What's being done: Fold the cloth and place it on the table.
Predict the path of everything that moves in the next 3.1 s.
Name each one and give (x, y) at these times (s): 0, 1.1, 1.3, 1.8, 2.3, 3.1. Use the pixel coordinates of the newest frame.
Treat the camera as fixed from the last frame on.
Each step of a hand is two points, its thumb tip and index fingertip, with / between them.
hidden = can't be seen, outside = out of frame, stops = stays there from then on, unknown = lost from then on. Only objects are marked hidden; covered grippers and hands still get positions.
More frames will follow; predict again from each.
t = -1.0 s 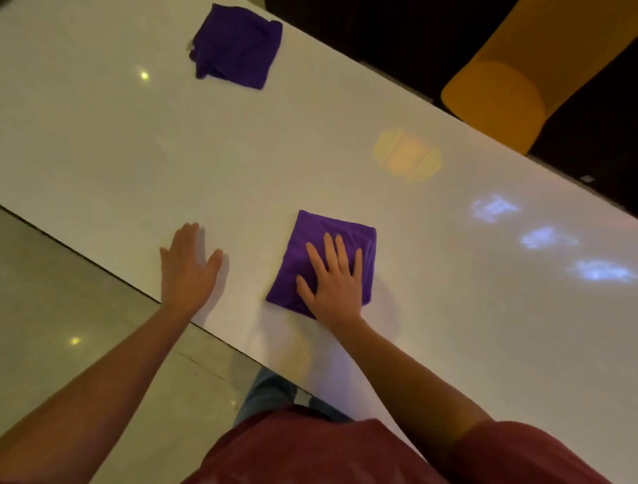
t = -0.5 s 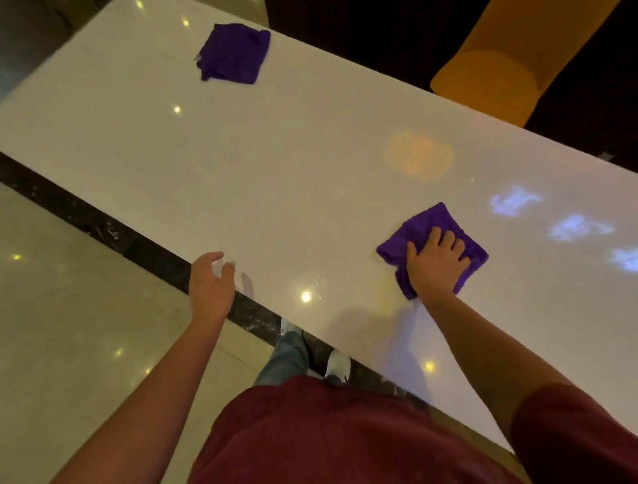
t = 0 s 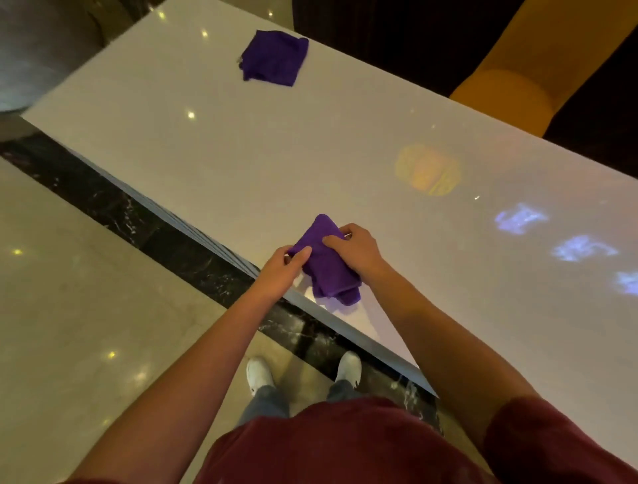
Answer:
purple cleaning cloth: (327, 259) (124, 129) (120, 103) (129, 37) (179, 8) (202, 27)
left hand: (310, 245)/(299, 246) (85, 74)/(89, 72) (80, 53)/(82, 40) (111, 23)/(120, 6) outside (193, 29)/(207, 15)
right hand: (323, 236)/(334, 234) (138, 117)/(157, 120) (150, 95)/(147, 77) (155, 34)/(157, 9) (194, 6)/outside (208, 33)/(222, 23)

